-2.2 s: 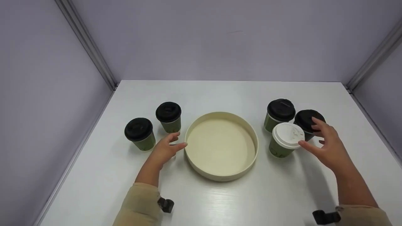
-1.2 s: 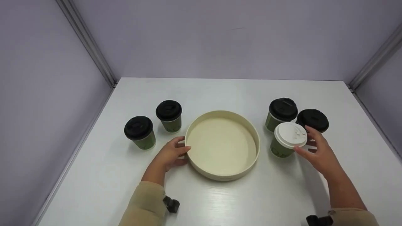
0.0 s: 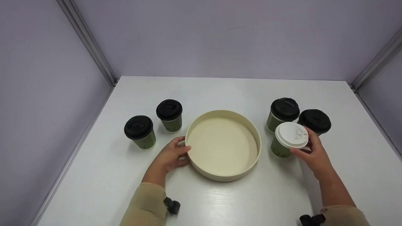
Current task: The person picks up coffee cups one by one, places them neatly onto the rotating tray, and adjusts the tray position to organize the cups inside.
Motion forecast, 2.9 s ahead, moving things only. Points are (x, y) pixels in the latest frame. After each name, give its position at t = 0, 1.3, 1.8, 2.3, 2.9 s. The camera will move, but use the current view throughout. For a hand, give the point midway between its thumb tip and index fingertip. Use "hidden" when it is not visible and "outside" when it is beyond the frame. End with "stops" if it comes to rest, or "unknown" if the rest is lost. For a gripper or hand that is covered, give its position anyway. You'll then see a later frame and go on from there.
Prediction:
green coffee cup with white lid: (289, 139) (288, 138) (287, 136) (284, 129) (268, 124)
right hand: (295, 135) (293, 135) (293, 134) (290, 127) (273, 122)

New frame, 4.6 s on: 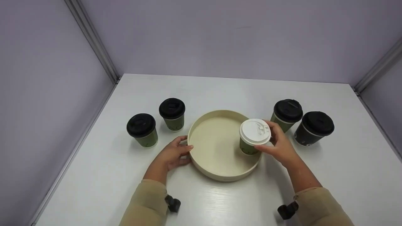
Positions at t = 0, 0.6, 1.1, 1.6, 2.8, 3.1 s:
left hand: (192, 140) (192, 140) (191, 139) (191, 133) (195, 124) (194, 125)
right hand: (259, 132) (259, 132) (265, 130) (267, 128) (276, 128) (278, 128)

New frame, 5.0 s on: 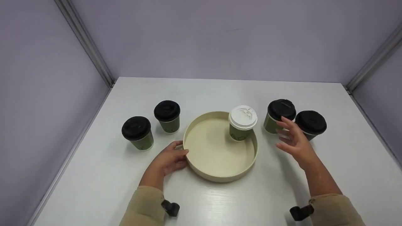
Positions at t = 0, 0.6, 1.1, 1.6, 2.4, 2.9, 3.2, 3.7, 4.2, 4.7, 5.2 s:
left hand: (188, 145) (189, 149) (190, 153) (189, 151) (186, 138) stops
right hand: (279, 130) (279, 131) (280, 131) (284, 130) (314, 121) (330, 115) (326, 118) (318, 120) (314, 121) (311, 122) (310, 123)

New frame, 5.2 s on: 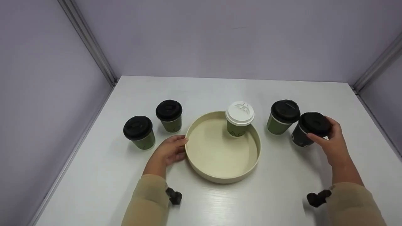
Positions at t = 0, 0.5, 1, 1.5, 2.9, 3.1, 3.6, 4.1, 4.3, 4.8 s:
black coffee cup with black lid: (311, 129) (311, 129) (312, 131) (307, 134) (276, 131) (272, 131) (264, 134) (259, 135) (258, 136) (255, 139)
right hand: (315, 124) (315, 125) (317, 127) (314, 130) (284, 128) (279, 129) (271, 131) (266, 132) (264, 133) (260, 135)

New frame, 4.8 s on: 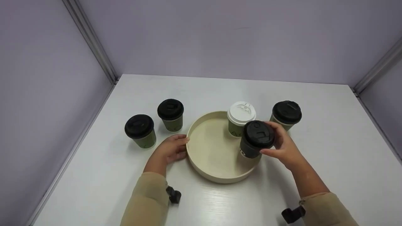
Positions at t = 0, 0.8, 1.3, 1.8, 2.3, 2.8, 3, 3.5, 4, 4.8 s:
left hand: (190, 136) (190, 136) (190, 136) (190, 136) (190, 136) (190, 136) (189, 134) (191, 128) (194, 125) (196, 125)
right hand: (262, 136) (259, 138) (259, 138) (258, 138) (258, 138) (262, 135) (263, 135) (269, 133) (275, 131) (281, 131)

